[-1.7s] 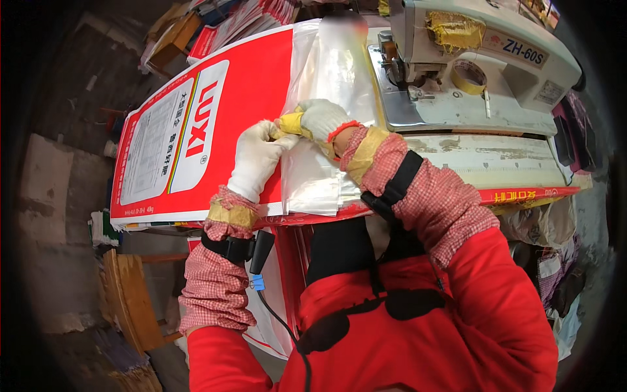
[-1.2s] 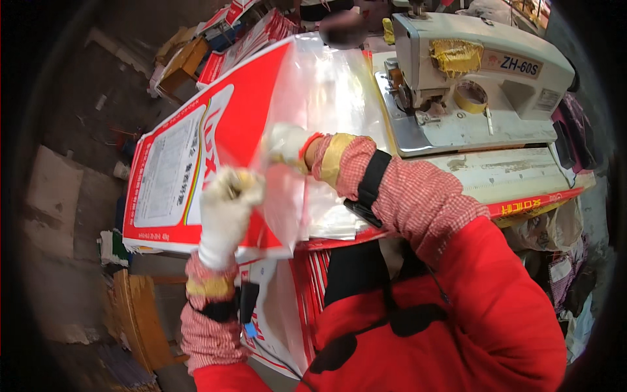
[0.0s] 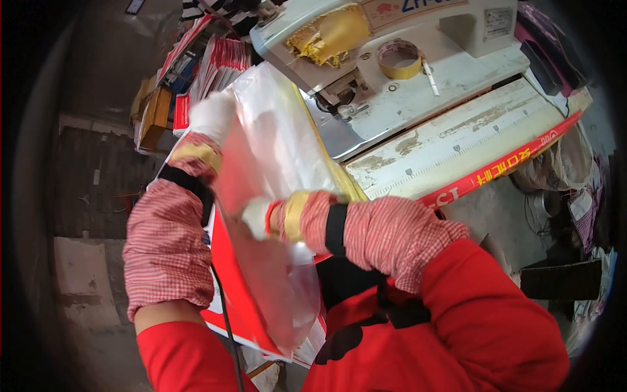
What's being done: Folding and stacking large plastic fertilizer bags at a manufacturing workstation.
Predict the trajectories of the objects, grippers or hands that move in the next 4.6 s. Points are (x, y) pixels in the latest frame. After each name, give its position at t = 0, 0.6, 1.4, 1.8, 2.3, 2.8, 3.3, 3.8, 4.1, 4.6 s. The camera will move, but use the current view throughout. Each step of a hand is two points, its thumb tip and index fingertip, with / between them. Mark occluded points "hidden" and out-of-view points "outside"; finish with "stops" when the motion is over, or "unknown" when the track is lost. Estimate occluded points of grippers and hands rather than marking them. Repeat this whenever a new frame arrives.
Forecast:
red and white LUXI fertilizer bag: (240, 255) (259, 252) (302, 258) (333, 256) (314, 263) (271, 208) (284, 128) (263, 198) (277, 170) (270, 209)
left hand: (219, 106)/(216, 101) (169, 66)/(166, 64) (225, 72)/(223, 71) (298, 94)/(300, 87) (302, 114)/(307, 112) (232, 60)/(232, 58) (342, 253)/(333, 231) (311, 330)/(304, 322) (353, 338)/(337, 319) (230, 230)/(211, 214)
right hand: (235, 229)/(235, 223) (377, 181)/(376, 145) (314, 237)/(308, 227) (426, 238)/(420, 229) (433, 258)/(418, 235) (321, 138)/(327, 136) (333, 142)/(330, 138) (348, 166)/(344, 161) (354, 190)/(355, 178) (323, 184)/(329, 182)

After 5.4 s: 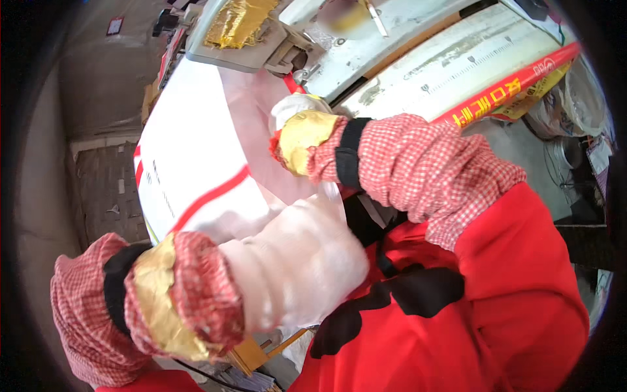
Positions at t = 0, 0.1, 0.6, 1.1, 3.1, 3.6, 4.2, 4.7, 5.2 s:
red and white LUXI fertilizer bag: (211, 157) (216, 150) (175, 112) (180, 103) (274, 308) (317, 286) (299, 312) stops
red and white LUXI fertilizer bag: (200, 212) (200, 212) (200, 212) (200, 212) (200, 212) (200, 212) (200, 212) (200, 212) (211, 188)
left hand: (306, 285)/(301, 270) (336, 275)/(333, 257) (268, 203)/(259, 194) (295, 114)/(292, 113) (346, 339)/(351, 334) (372, 326)/(374, 326) (254, 221)/(242, 217) (267, 171)/(258, 165) (240, 174)/(242, 167)
right hand: (298, 120)/(290, 130) (297, 112)/(285, 121) (325, 103)/(323, 105) (296, 104)/(295, 100) (291, 234)/(300, 225) (318, 236)/(322, 236) (313, 270)/(315, 266) (257, 115)/(259, 116) (241, 165)/(253, 157)

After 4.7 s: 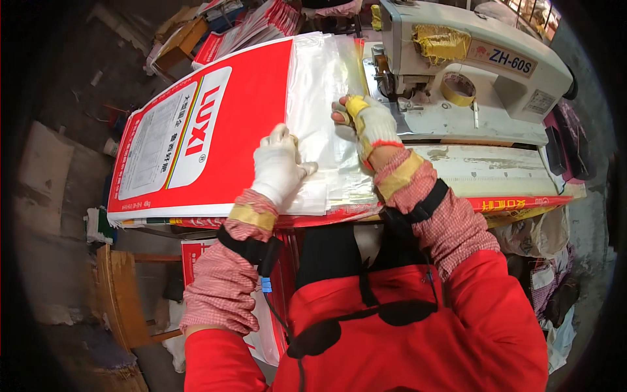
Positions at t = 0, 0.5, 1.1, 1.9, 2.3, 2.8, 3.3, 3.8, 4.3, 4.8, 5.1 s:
red and white LUXI fertilizer bag: (216, 132) (206, 135) (203, 139) (213, 190) (210, 215) (201, 178) (231, 200) (236, 219) (299, 230) (310, 221) (307, 223)
left hand: (295, 154)/(287, 143) (269, 138)/(272, 134) (205, 161)/(218, 154) (264, 128)/(276, 94) (278, 72)/(279, 74) outside outside outside (340, 70)/(333, 67) (362, 79)/(365, 72) (344, 93)/(354, 92)
right hand: (343, 101)/(339, 103) (281, 131)/(290, 133) (242, 261)/(241, 261) (257, 107)/(255, 99) (240, 143)/(237, 135) (242, 223)/(234, 213) (385, 170)/(397, 148) (351, 192)/(349, 190) (411, 231)/(406, 223) (425, 234)/(424, 213) (423, 245)/(416, 222)

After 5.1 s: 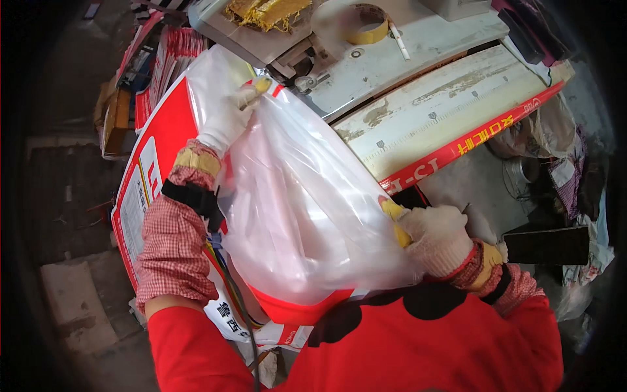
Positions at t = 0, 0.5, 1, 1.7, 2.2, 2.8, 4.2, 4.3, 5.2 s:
red and white LUXI fertilizer bag: (299, 230) (269, 208) (269, 216) (227, 175) (241, 166) (205, 142) (168, 110) (157, 91) (243, 93)
left hand: (253, 101)/(262, 94) (218, 28)/(218, 26) (303, 113)/(298, 91) (296, 298)/(286, 290) (278, 309)/(262, 294) (335, 296)/(334, 292) (326, 270)/(323, 269) (257, 284)/(243, 276) (360, 245)/(371, 230)
right hand: (404, 231)/(388, 206) (351, 150)/(345, 135) (303, 105)/(310, 109) (309, 137)/(307, 129) (323, 159)/(327, 152) (267, 189)/(269, 182) (294, 133)/(274, 151) (307, 108)/(293, 120) (325, 164)/(317, 166)

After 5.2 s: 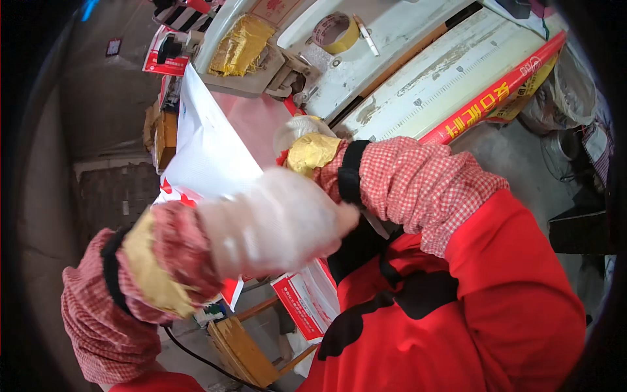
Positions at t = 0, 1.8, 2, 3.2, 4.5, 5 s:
red and white LUXI fertilizer bag: (216, 152) (159, 304) (167, 286) (211, 315) (313, 322) (297, 336)
left hand: (295, 243)/(308, 230) (120, 327)/(106, 323) (156, 330)/(128, 332) (248, 341)/(256, 335) (401, 339)/(402, 340) (308, 334)/(305, 336)
right hand: (314, 177)/(305, 180) (189, 234)/(171, 231) (170, 238)/(148, 234) (312, 319)/(308, 310) (321, 264)/(324, 260) (308, 279)/(312, 282)

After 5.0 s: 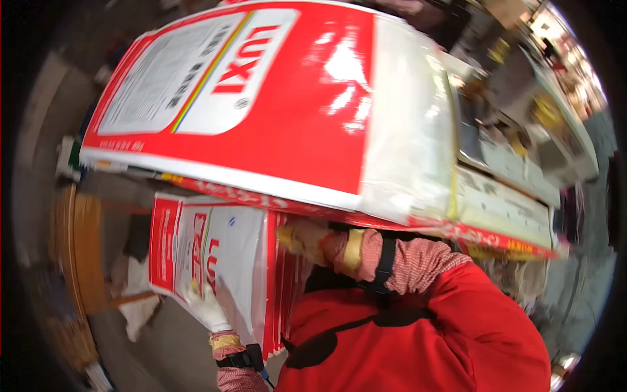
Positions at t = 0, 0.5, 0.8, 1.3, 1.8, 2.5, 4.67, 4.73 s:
red and white LUXI fertilizer bag: (260, 88) (253, 75) (255, 67) (245, 62) (225, 121) (228, 153) (271, 164) (272, 158)
left hand: (207, 285)/(197, 282) (359, 130)/(352, 111) (368, 107)/(357, 104) (303, 51)/(298, 58) (273, 318)/(278, 316) (417, 65)/(419, 60) outside outside
right hand: (282, 235)/(283, 242) (414, 163)/(406, 163) (380, 112)/(377, 107) (388, 101)/(396, 85) (399, 53)/(385, 51) (369, 114)/(357, 102) (438, 199)/(429, 181) (435, 196)/(426, 185)

